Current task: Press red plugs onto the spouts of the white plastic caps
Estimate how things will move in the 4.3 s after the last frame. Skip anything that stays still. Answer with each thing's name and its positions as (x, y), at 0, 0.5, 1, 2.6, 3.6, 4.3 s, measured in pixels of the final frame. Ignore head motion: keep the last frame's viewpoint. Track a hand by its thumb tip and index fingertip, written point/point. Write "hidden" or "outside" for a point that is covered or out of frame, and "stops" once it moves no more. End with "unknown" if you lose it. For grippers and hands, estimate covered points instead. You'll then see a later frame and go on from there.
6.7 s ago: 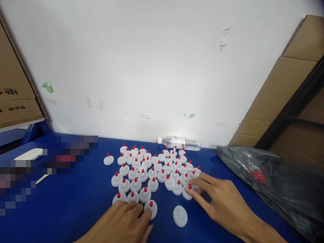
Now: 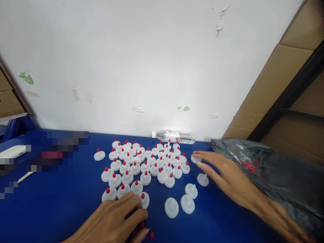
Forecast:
white plastic spout cap: (196, 159) (200, 158) (205, 158) hidden hidden (192, 168)
white plastic spout cap: (185, 168) (185, 168) (185, 168) (194, 166) (186, 171) (186, 171)
white plastic spout cap: (177, 172) (177, 172) (177, 172) (177, 172) (177, 172) (157, 219)
small red plug: (179, 167) (179, 167) (179, 167) (179, 167) (179, 167) (145, 214)

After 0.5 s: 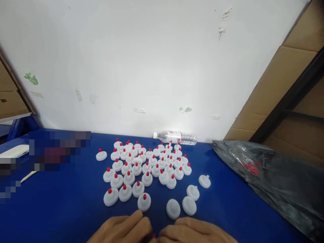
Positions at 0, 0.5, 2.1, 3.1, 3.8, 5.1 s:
white plastic spout cap: (203, 159) (208, 159) hidden hidden (195, 169) (195, 169)
white plastic spout cap: (187, 169) (187, 169) (197, 167) (189, 172) stops
white plastic spout cap: (179, 173) (179, 173) (179, 173) (179, 173) (161, 220) (179, 175)
small red plug: (180, 168) (180, 168) (180, 168) (180, 168) (148, 215) hidden

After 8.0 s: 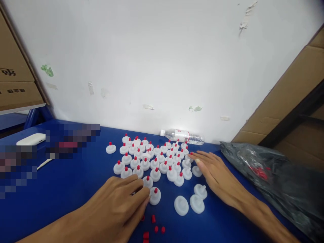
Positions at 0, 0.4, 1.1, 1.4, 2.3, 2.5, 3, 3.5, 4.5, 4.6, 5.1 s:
white plastic spout cap: (190, 158) (196, 177) (163, 208) (190, 170) hidden hidden hidden (195, 158) stops
white plastic spout cap: (185, 151) (185, 151) (185, 151) (185, 151) (185, 151) (188, 151) (192, 164) (166, 210) (189, 153) stops
white plastic spout cap: (185, 146) (185, 146) (185, 146) (185, 146) (185, 146) (185, 146) (185, 146) (185, 146) (185, 145) (185, 145) (161, 197)
small red plug: (191, 153) (194, 166) hidden hidden hidden hidden hidden hidden hidden hidden hidden
left hand: (142, 198)/(144, 208) (148, 200)/(157, 195) unknown
right hand: (197, 163)/(187, 158) (192, 180)/(191, 175) (161, 222)/(151, 204) (191, 180)/(179, 172) (191, 156)/(183, 150) (191, 155)/(183, 150) (188, 167)/(185, 163) (171, 212)/(160, 212) (185, 143)/(184, 151) (185, 142)/(184, 151) (148, 209)/(151, 200)

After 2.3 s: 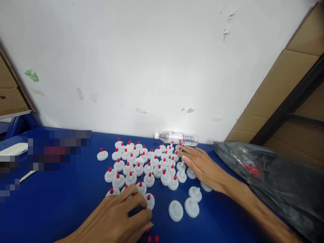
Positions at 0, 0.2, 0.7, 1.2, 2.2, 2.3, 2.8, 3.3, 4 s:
white plastic spout cap: (179, 153) (181, 154) (183, 168) (156, 219) (182, 156) stops
white plastic spout cap: (178, 149) (178, 149) (178, 149) (178, 149) (178, 148) (178, 148) (151, 205) (179, 147) (178, 148)
left hand: (147, 213)/(148, 222) (151, 212)/(151, 220) (145, 209)/(153, 198) (143, 212)/(140, 219) (142, 205)/(149, 206) (141, 204)/(149, 205) (134, 203)/(139, 202) (130, 200)/(131, 216) (140, 202)/(153, 203)
right hand: (185, 159)/(177, 152) (184, 158)/(176, 153) (180, 171)/(177, 167) (162, 221)/(151, 222) (178, 145)/(178, 154) (177, 145)/(178, 154) (138, 220)/(141, 210) (174, 151)/(168, 148) (179, 145)/(177, 146)

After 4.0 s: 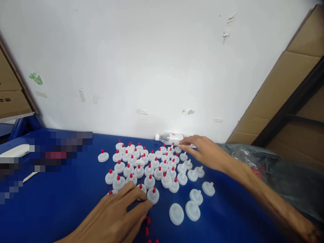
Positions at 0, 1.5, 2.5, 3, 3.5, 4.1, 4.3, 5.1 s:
white plastic spout cap: (175, 159) (176, 152) (174, 160) (178, 159) stops
white plastic spout cap: (172, 164) (172, 164) (162, 187) (154, 205) (172, 159) (172, 163) stops
white plastic spout cap: (172, 173) (172, 173) (172, 173) (172, 173) (172, 173) (172, 173) (172, 173) (151, 217)
left hand: (140, 204)/(153, 206) (133, 209)/(131, 233) (134, 202)/(146, 194) (138, 206)/(141, 210) (132, 202)/(131, 218) (136, 209)/(151, 204) (137, 208)/(150, 198) (143, 214)/(145, 210)
right hand: (180, 146)/(178, 147) (173, 155)/(171, 151) (175, 157)/(174, 156) (148, 217)/(147, 206) (172, 161)/(166, 159) (173, 161)/(171, 160) (175, 159)/(172, 160) outside/(153, 218)

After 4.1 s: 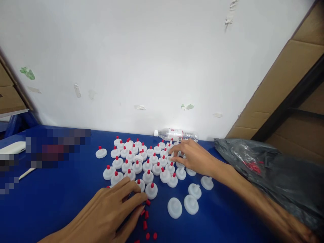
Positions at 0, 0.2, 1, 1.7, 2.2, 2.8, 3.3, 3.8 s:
white plastic spout cap: (170, 168) (170, 168) (150, 212) (173, 150) (171, 166) (171, 167) (171, 168) hidden
left hand: (134, 204)/(149, 199) (135, 203)/(148, 193) (140, 209)/(143, 205) (129, 200)/(134, 209) (135, 200)/(146, 198) (143, 194)/(148, 182) (139, 204)/(140, 206) (125, 203)/(126, 215)
right hand: (172, 157)/(170, 155) (174, 155)/(171, 156) (138, 242)/(151, 212) (172, 151)/(168, 152) (172, 166)/(171, 167) (163, 176)/(165, 175) (147, 211)/(143, 208) (166, 174)/(161, 174)

